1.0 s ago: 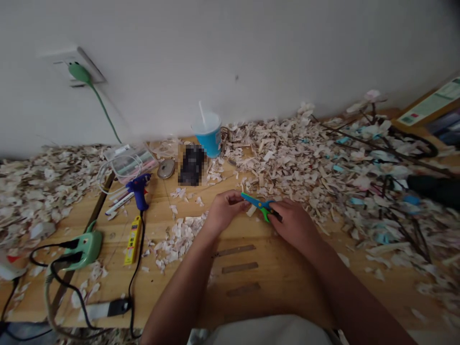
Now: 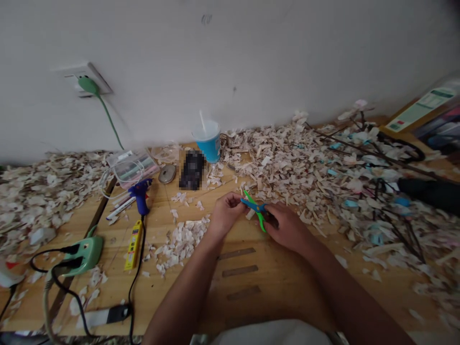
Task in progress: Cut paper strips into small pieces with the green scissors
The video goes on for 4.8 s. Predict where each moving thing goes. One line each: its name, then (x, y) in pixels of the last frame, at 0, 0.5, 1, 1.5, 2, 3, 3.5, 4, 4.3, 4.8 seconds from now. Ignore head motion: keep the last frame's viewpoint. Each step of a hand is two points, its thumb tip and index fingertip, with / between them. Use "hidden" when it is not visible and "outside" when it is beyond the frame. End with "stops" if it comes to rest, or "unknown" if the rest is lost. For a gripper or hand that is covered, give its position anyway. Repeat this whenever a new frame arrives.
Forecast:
green and blue scissors: (256, 208) (256, 209) (259, 208) (255, 210) (260, 205) (260, 204) (259, 206) (273, 200) stops
pale paper strip: (242, 201) (241, 202) (242, 199) (241, 202) (242, 201) (244, 199) (243, 198) (256, 208) (257, 207) (262, 207)
left hand: (249, 203)/(246, 203) (248, 206)/(245, 205) (246, 197)/(244, 201) (247, 202)/(241, 203) (248, 202)/(240, 201) (244, 200)/(241, 200) (243, 196)/(239, 195) (261, 206)/(254, 207) (262, 207)/(258, 206) (266, 213)/(264, 207)
right hand: (266, 222)/(262, 217) (265, 221)/(262, 218) (267, 216)/(264, 215) (265, 223)/(263, 218) (267, 217)/(265, 215) (265, 214)/(266, 214) (265, 216)/(265, 214) (260, 210)/(261, 205) (263, 210)/(262, 204) (265, 210)/(263, 205)

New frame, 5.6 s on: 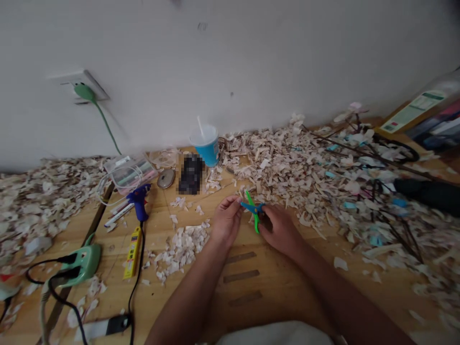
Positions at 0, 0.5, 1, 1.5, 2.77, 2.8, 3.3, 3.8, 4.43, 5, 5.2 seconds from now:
left hand: (242, 199)/(238, 200) (248, 203)/(244, 200) (243, 201)/(240, 199) (242, 201)/(237, 199) (248, 204)/(246, 204) stops

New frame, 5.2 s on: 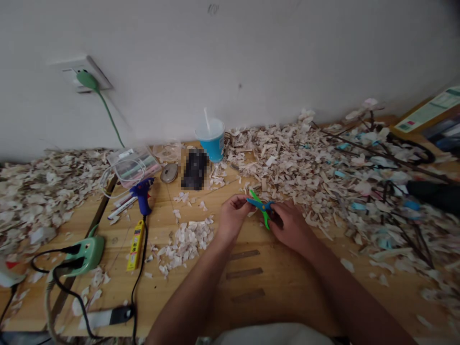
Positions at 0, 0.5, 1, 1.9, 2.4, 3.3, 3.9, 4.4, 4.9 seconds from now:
green and blue scissors: (262, 207) (261, 208) (261, 208) (262, 209) (262, 209) (262, 209) (262, 207) (263, 209) (324, 199)
pale paper strip: (249, 200) (249, 201) (247, 200) (248, 200) (248, 200) (248, 201) (248, 201) (249, 201) (238, 203)
left hand: (255, 203)/(253, 200) (255, 202)/(252, 200) (254, 199)/(250, 199) (257, 203)/(251, 200) (257, 202)/(251, 201) (257, 205)/(253, 202) (257, 204)/(254, 204) (255, 207)/(247, 196) (240, 205)/(239, 205)
right hand: (270, 220)/(268, 212) (271, 220)/(267, 214) (270, 221)/(267, 217) (270, 222)/(268, 219) (270, 222)/(268, 219) (269, 222)/(268, 219) (272, 218)/(271, 217) (272, 222)/(270, 215) (304, 203)/(298, 197)

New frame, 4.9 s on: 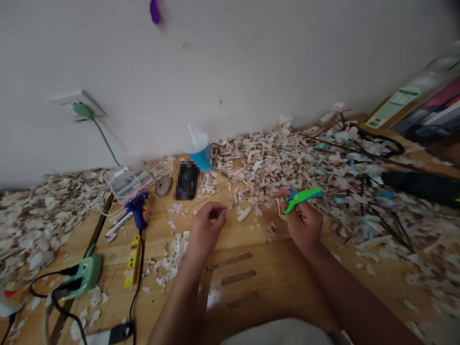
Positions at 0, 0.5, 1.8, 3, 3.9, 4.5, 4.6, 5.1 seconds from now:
green and blue scissors: (302, 197) (349, 185) (320, 181) (311, 179) (301, 176) stops
pale paper strip: hidden hidden hidden hidden (266, 133) (271, 116) (274, 111) (261, 133)
left hand: (228, 211)/(227, 210) (212, 246)/(212, 235) (257, 154)/(256, 150) (272, 134)/(271, 130) (264, 140)/(272, 130) (277, 115)/(270, 123) (281, 110)/(276, 112) (264, 138)/(258, 140)
right hand: (285, 203)/(280, 197) (320, 188)/(315, 182) (305, 185)/(299, 182) (294, 188)/(290, 185) (289, 184)/(286, 183) stops

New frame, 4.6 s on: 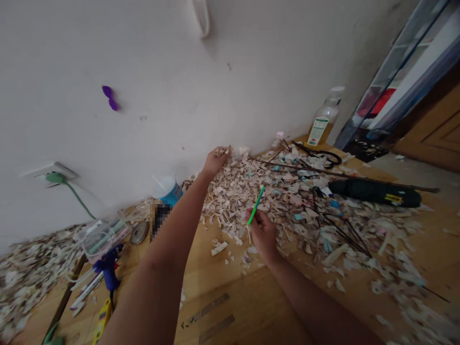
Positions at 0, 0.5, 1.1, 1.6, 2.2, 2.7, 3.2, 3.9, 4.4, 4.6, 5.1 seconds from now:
green and blue scissors: (256, 206) (259, 205) (257, 208) (240, 222) (245, 228) (246, 227) (237, 269) (229, 240) stops
pale paper strip: (226, 151) (223, 169) (221, 191) (220, 233) (228, 240) (227, 238) (216, 239) (210, 237) stops
left hand: (230, 151)/(229, 151) (226, 173)/(223, 175) (224, 188)/(223, 195) (218, 235)/(215, 231) (225, 250)/(224, 239) (222, 244)/(221, 243) (214, 241)/(215, 237) (210, 240)/(210, 238) (213, 242)/(215, 239) stops
right hand: (249, 214)/(246, 214) (250, 213)/(248, 213) (249, 218)/(247, 214) (229, 237)/(230, 227) (230, 241)/(235, 233) (231, 240)/(236, 233) (228, 259)/(224, 247) (234, 253)/(229, 233) (236, 254)/(231, 241) (236, 253)/(232, 242) (238, 250)/(233, 242)

